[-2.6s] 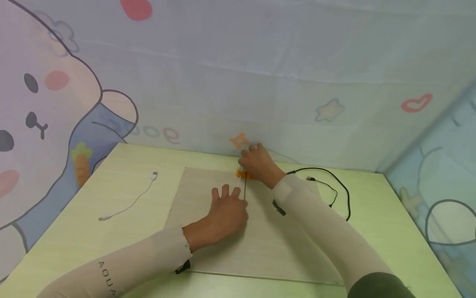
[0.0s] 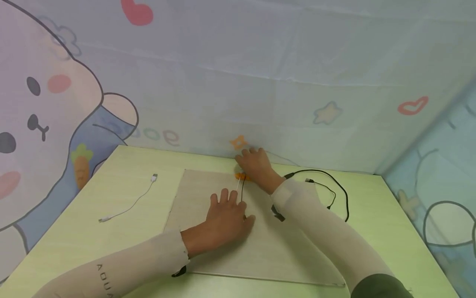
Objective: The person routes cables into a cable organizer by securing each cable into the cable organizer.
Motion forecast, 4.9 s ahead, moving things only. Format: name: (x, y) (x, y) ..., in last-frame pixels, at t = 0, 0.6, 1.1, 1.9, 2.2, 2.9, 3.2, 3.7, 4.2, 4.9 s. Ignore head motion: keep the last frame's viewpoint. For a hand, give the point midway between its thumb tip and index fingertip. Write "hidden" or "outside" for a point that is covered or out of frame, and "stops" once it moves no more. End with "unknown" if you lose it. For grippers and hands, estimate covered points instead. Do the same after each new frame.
white USB cable: (135, 203) (135, 203) (135, 203) (135, 203) (135, 203) (135, 203) (135, 203) (136, 202) (136, 204) (142, 218)
left hand: (243, 212) (226, 210) (210, 212) (178, 214) (161, 216) (125, 213) (118, 211) (115, 208) (118, 211) (128, 222)
right hand: (243, 165) (229, 170) (218, 173) (204, 175) (197, 177) (182, 183) (183, 184) (183, 184) (179, 187) (175, 185)

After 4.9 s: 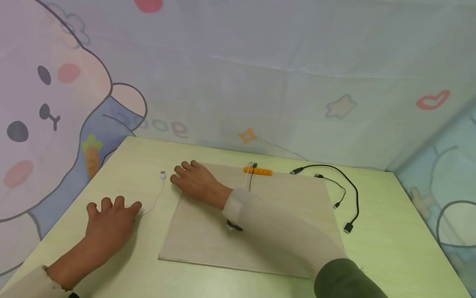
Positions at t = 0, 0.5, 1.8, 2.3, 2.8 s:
white USB cable: (152, 209) (154, 212) (176, 208) (191, 205) (201, 204)
left hand: (137, 212) (137, 217) (163, 222) (179, 223) (191, 220)
right hand: (183, 177) (175, 180) (194, 173) (203, 173) (212, 171)

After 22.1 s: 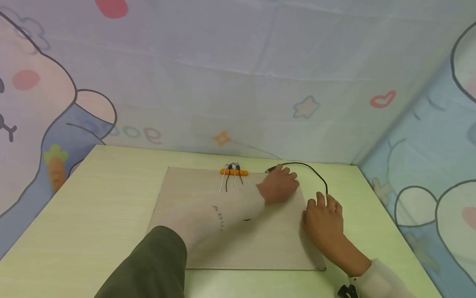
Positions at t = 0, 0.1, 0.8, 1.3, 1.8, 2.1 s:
left hand: (285, 185) (287, 187) (298, 196) (300, 198) (307, 196) (310, 196)
right hand: (305, 207) (308, 208) (314, 213) (319, 216) (316, 223) (312, 225)

